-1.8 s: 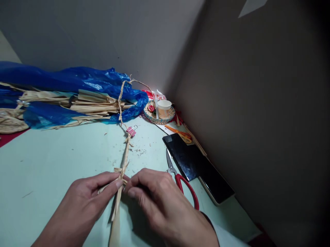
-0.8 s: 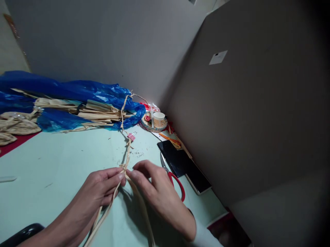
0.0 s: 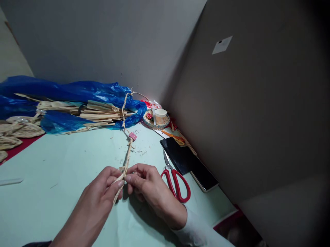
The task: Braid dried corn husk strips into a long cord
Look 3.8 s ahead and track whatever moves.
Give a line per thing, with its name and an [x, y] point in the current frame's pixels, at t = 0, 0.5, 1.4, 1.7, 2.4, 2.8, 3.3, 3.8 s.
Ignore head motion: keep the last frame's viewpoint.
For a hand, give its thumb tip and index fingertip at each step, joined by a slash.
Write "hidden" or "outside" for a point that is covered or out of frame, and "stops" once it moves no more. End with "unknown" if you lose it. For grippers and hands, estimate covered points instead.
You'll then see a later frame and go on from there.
left hand: [127, 177]/[123, 187] [128, 180]/[116, 192] [130, 184]/[126, 200] [126, 198]/[127, 210] [133, 177]/[126, 187] [131, 181]/[124, 190] [129, 179]/[126, 184] [132, 184]/[125, 184]
right hand: [123, 175]/[123, 181] [129, 177]/[129, 184] [131, 177]/[129, 183] [129, 183]/[128, 186] [132, 179]/[129, 185] [133, 183]/[135, 193] [123, 197]/[121, 203] [122, 183]/[123, 197]

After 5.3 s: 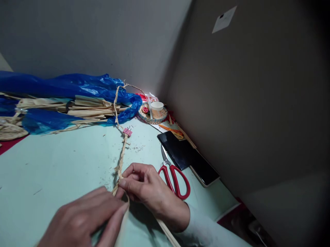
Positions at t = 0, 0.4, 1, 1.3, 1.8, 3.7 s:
right hand: [117, 181]/[125, 185] [117, 190]/[116, 189] [121, 188]/[121, 192] [123, 174]/[123, 185] [123, 176]/[124, 186] [114, 191]/[125, 194]

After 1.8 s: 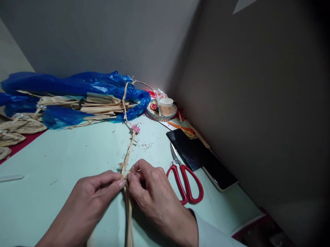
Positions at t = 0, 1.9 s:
right hand: [131, 173]/[132, 184] [123, 189]/[134, 192]

